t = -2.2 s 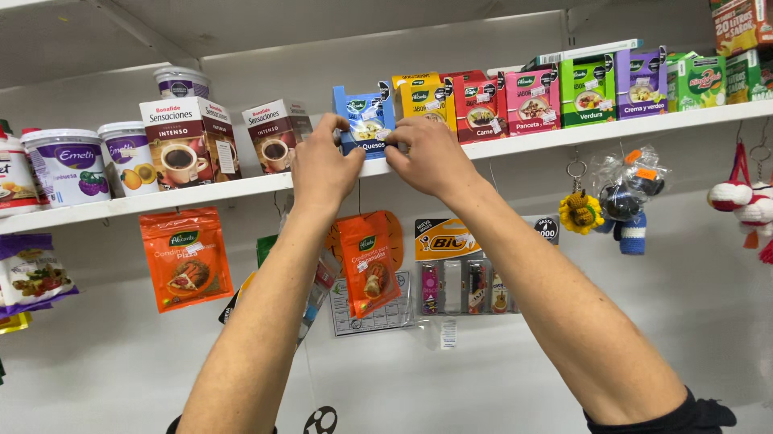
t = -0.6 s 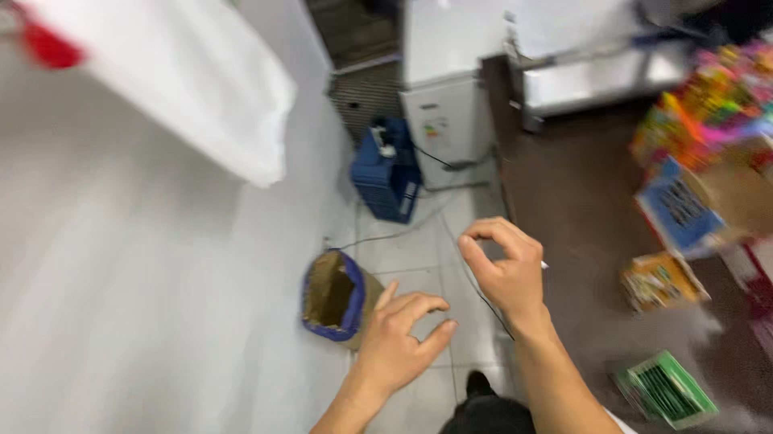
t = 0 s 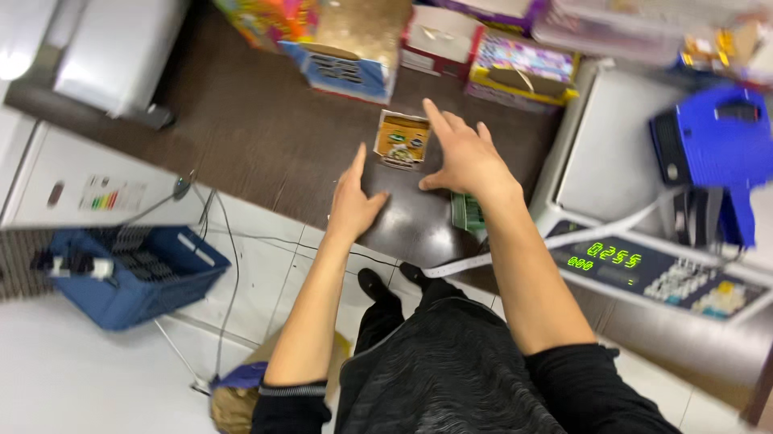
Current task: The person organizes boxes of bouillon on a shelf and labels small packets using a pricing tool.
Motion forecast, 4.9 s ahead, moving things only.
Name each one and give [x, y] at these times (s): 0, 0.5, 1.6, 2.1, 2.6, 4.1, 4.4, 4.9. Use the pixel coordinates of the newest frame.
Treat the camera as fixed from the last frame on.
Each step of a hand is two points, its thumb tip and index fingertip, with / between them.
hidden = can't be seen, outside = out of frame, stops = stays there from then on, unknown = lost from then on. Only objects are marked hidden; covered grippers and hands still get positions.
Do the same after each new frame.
ochre Champignones bouillon box: [401, 139] [409, 138] [417, 138] [380, 118] [250, 230] hidden hidden hidden
left hand: [385, 195]/[362, 141] [393, 171]/[384, 121] [400, 167]/[391, 118] [383, 156]/[347, 123] [283, 261]/[217, 253] unknown
right hand: [423, 189]/[426, 101] [429, 177]/[414, 117] [433, 161]/[441, 83] [392, 124]/[393, 69] [263, 217]/[243, 174] unknown

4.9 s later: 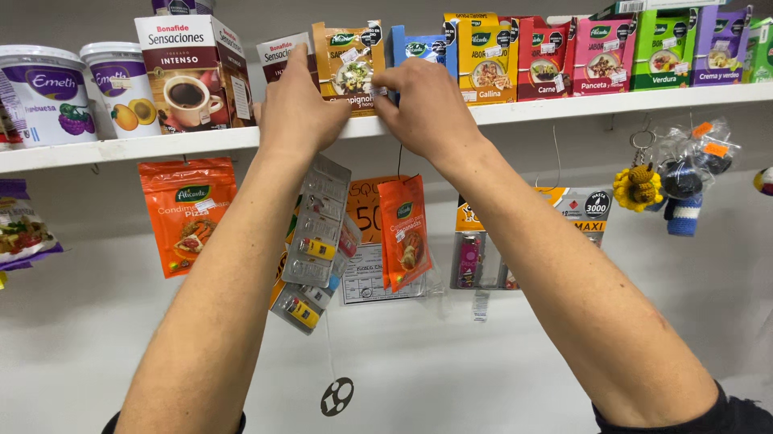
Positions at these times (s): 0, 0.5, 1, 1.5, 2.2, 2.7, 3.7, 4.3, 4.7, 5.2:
left hand: [340, 103]/[321, 64] [351, 110]/[341, 79] [637, 397]/[638, 355] outside unknown
right hand: [375, 93]/[375, 88] [407, 104]/[406, 96] [696, 415]/[689, 412] outside unknown

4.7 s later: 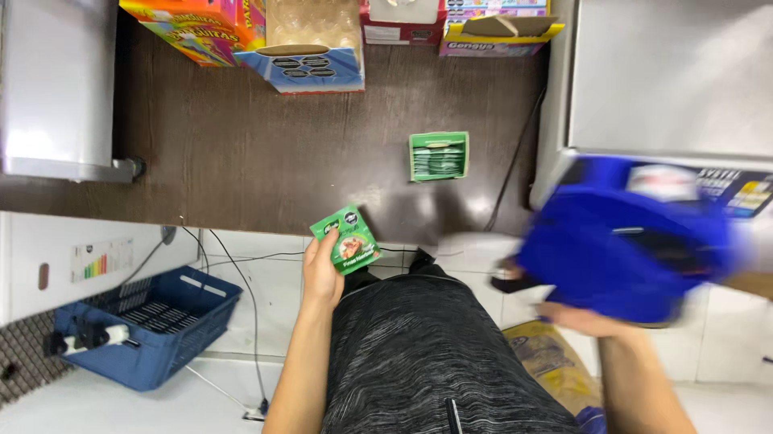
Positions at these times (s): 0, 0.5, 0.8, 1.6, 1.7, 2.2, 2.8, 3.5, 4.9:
blue price label gun: [628, 239] [342, 274] [327, 265] [424, 270] [436, 271] [493, 265] [497, 278] [460, 281] [365, 257]
green seasoning packet: [345, 239] [314, 213] [310, 212] [313, 174] [319, 165] [304, 172] stops
green seasoning packet: hidden hidden hidden hidden hidden hidden [459, 184] [368, 157] [264, 185]
green seasoning packet: hidden hidden hidden hidden hidden hidden [420, 194] [374, 169] [374, 129]
left hand: [334, 228]/[340, 223] [309, 207]/[318, 202] [302, 208]/[318, 207] [313, 165]/[294, 140] [337, 168]/[321, 143] [427, 181]/[422, 187] [389, 164]/[381, 151] [352, 149]/[337, 115] [297, 176]/[310, 179]
right hand: [587, 278]/[586, 256] [349, 320]/[359, 289] [347, 303]/[353, 286] [418, 317]/[430, 308] [427, 317]/[439, 309] [477, 310]/[486, 301] [489, 312]/[497, 301] [456, 313]/[464, 301] [374, 308]/[386, 298]

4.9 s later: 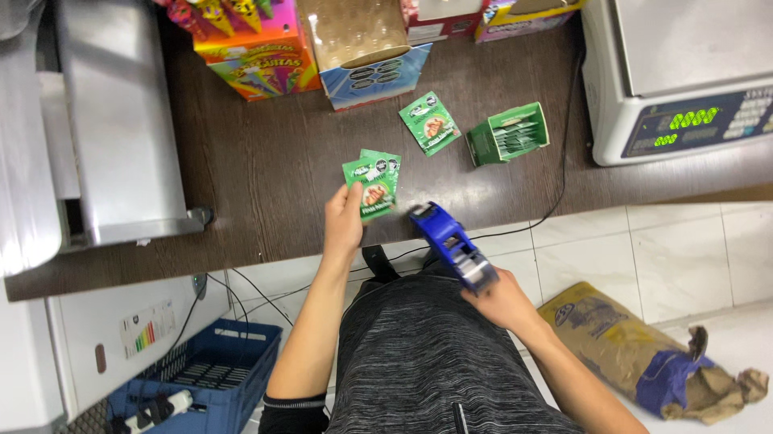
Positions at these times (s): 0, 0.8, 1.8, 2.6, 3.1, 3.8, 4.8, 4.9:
blue price label gun: [452, 246] [494, 256] [480, 207] [474, 242] [507, 259] [557, 230] [451, 204] [450, 211]
green seasoning packet: [371, 189] [394, 164] [394, 164] [394, 164] hidden hidden hidden hidden
green seasoning packet: [430, 123] [432, 125] [414, 180] [376, 160] [375, 169] [375, 169] [375, 169] hidden
green seasoning packet: hidden hidden hidden hidden hidden [539, 138] [402, 184] [388, 179]
left hand: [364, 185]/[371, 187] [430, 140]/[396, 115] [402, 178]/[404, 175] [370, 157]/[374, 171] [475, 180]/[464, 164] [509, 142]/[507, 138] [391, 191]/[389, 172] [378, 188]/[375, 172]
right hand: [464, 297]/[470, 285] [496, 307]/[502, 296] [484, 252]/[489, 246] [472, 289]/[481, 280] [493, 299]/[502, 292] [558, 269]/[560, 258] [469, 245]/[471, 233] [466, 254]/[470, 242]

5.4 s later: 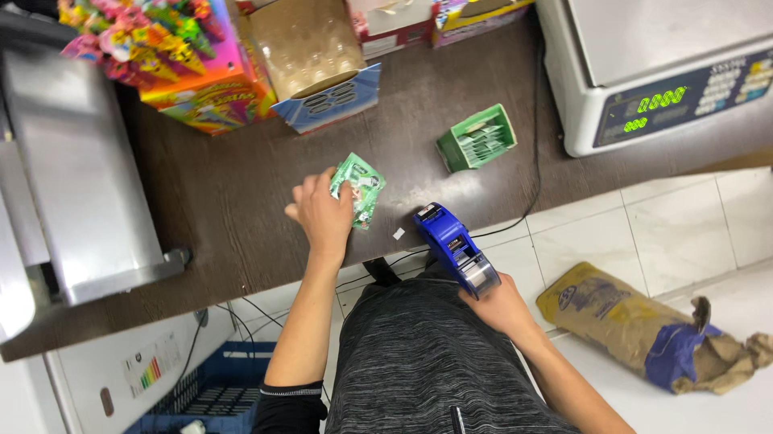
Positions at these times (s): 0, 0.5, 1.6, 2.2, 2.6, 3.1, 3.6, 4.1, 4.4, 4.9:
blue price label gun: [455, 248] [500, 252] [464, 218] [431, 229] [449, 251] [486, 255] [521, 233] [496, 212] [473, 213] [471, 234]
green seasoning packet: hidden hidden [395, 205] [346, 205] [357, 171] [359, 179] [359, 179] [359, 179] [359, 179] hidden
green seasoning packet: hidden hidden hidden hidden hidden hidden [479, 145] [427, 187] [407, 191] [356, 169]
left hand: [346, 184]/[333, 170] [479, 175]/[473, 167] [382, 193]/[376, 184] [332, 199]/[334, 192] [357, 166]/[347, 155] [475, 174]/[464, 157] [484, 140]/[478, 140] [397, 173]/[407, 170] [397, 191]/[394, 178] [352, 169]/[351, 163]
right hand: [460, 295]/[468, 284] [499, 297]/[505, 289] [487, 252]/[493, 244] [455, 272]/[458, 253] [457, 298]/[466, 288] [479, 302]/[490, 293] [521, 278]/[530, 272] [517, 255]/[519, 237] [498, 251]/[493, 225] [486, 278]/[495, 262]

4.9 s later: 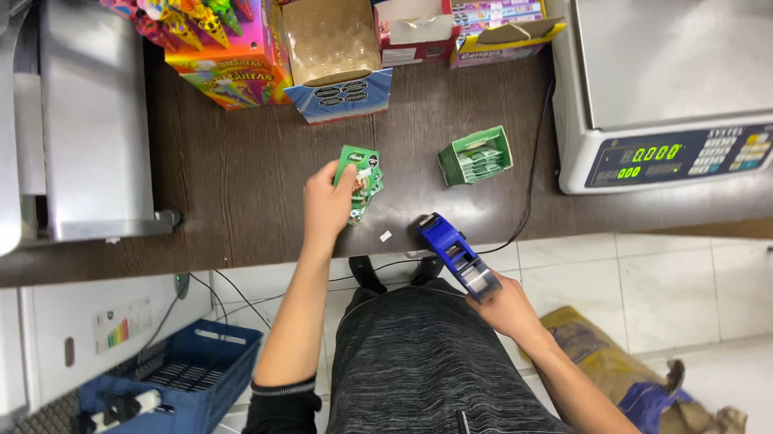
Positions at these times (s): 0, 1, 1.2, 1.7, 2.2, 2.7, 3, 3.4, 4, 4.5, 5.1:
blue price label gun: [458, 256] [501, 268] [508, 257] [485, 237] [425, 222] [451, 264] [462, 269] [507, 260] [533, 239] [467, 212] [441, 248]
green seasoning packet: hidden hidden [481, 170] [413, 184] [376, 195] [361, 163] stops
green seasoning packet: hidden hidden hidden hidden hidden hidden hidden hidden [466, 150] [400, 187] [347, 165]
left hand: [354, 172]/[354, 166] [469, 176]/[469, 182] [479, 167]/[480, 167] [380, 167]/[386, 164] [359, 194]/[361, 182] [356, 159]/[351, 149] [368, 163]/[359, 140] [480, 183]/[473, 185] [456, 148]/[454, 145] [375, 169]/[394, 165] [341, 153]/[347, 161]
right hand: [464, 301]/[476, 287] [490, 311]/[500, 309] [505, 302]/[512, 297] [499, 273]/[504, 264] [445, 261]/[444, 234] [450, 308]/[464, 296] [455, 312]/[471, 305] [499, 302]/[512, 299] [535, 273]/[541, 263] [484, 253]/[484, 226] [450, 293]/[460, 277]

